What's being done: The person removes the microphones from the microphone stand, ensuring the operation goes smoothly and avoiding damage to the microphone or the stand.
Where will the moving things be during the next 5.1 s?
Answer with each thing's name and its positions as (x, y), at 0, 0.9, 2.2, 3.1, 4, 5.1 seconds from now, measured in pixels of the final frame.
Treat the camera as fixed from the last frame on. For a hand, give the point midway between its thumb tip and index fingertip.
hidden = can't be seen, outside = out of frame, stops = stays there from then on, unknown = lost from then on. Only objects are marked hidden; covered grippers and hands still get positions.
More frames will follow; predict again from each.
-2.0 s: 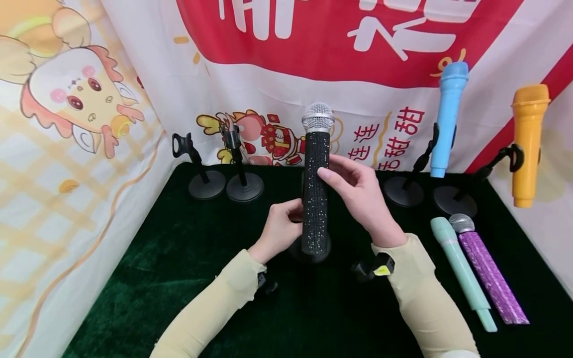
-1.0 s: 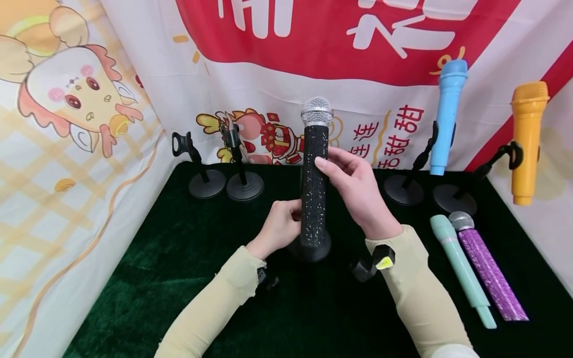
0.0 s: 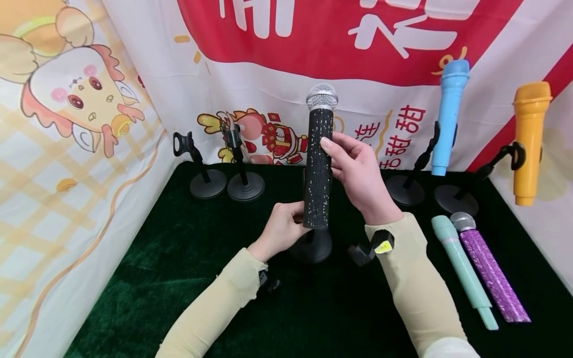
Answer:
black glitter microphone: (319, 158) (319, 154) (319, 156) (321, 151) (321, 146) (323, 142)
black microphone stand: (312, 235) (311, 230) (312, 232) (312, 228) (312, 226) (314, 223)
right hand: (317, 137) (316, 136) (315, 155) (318, 149) (318, 143) (320, 139)

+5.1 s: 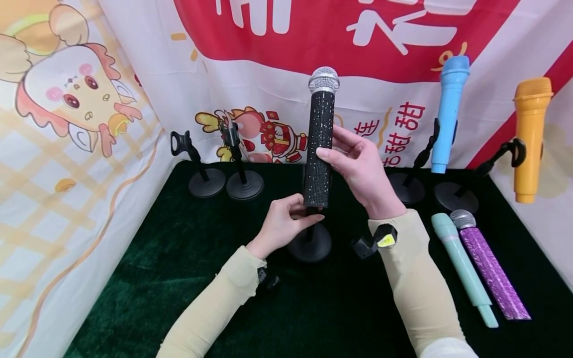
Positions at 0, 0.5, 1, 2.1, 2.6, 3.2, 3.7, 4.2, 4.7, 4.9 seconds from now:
black glitter microphone: (320, 140) (320, 138) (320, 135) (320, 129) (321, 125) (322, 122) (326, 118) (350, 102) (363, 118) (369, 126)
right hand: (317, 137) (317, 136) (319, 130) (320, 124) (321, 120) (323, 118) (327, 113) (346, 101) (360, 116) (366, 124)

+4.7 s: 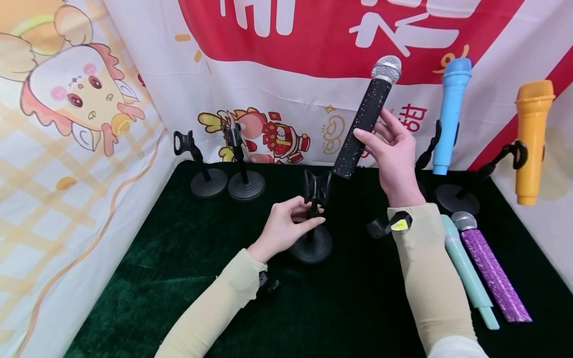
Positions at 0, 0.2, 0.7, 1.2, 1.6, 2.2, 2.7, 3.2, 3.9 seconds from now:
black glitter microphone: (365, 118) (371, 127) (379, 142) (383, 164) (389, 180) (401, 203) (422, 225) (433, 244) (439, 262)
right hand: (363, 117) (368, 125) (375, 141) (381, 162) (387, 177) (402, 198) (421, 218) (429, 237) (435, 254)

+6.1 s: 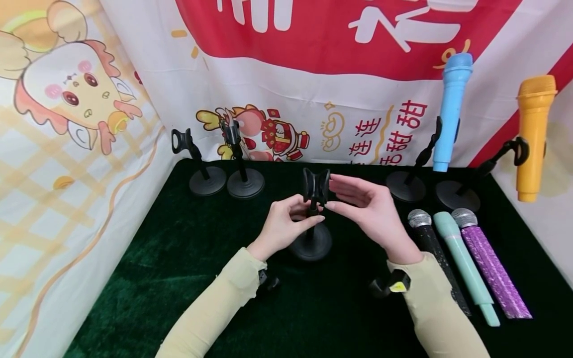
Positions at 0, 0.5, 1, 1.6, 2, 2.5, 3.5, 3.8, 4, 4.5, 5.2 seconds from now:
right hand: (327, 189) (310, 187) (308, 190) (308, 191) (309, 192) (308, 194) (307, 197) (307, 198) (307, 199) stops

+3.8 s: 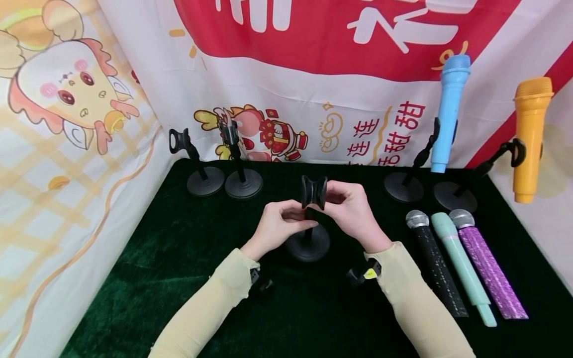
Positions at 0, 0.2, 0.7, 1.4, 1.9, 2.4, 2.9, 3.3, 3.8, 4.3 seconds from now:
black microphone stand: (311, 220) (310, 220) (311, 221) (310, 222) (311, 222) (310, 223) (311, 222) (310, 216) (299, 182) (284, 164)
left hand: (308, 215) (308, 215) (308, 215) (308, 216) (309, 215) (309, 215) (310, 215) (309, 208) (300, 173) (283, 154)
right hand: (305, 198) (306, 199) (306, 201) (306, 203) (307, 203) (337, 194) (386, 185) (414, 181) (423, 170) (421, 165)

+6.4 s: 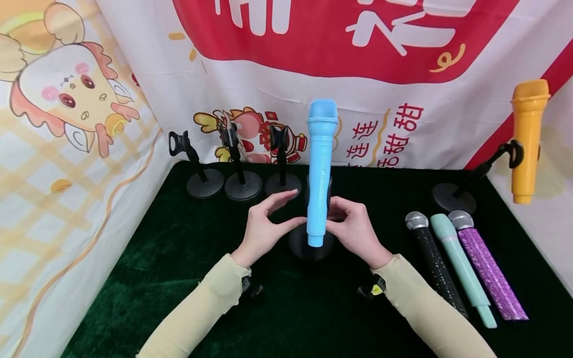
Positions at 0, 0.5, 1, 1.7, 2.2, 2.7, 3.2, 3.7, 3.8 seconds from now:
light blue microphone: (320, 172) (320, 173) (321, 173) (320, 173) (322, 169) (323, 158) (326, 137) stops
left hand: (295, 204) (306, 209) (312, 213) (310, 214) (310, 215) (311, 214) (316, 216) stops
right hand: (312, 213) (338, 185) (326, 168) (312, 166) (313, 161) (315, 148) (318, 130) (317, 134) (316, 137)

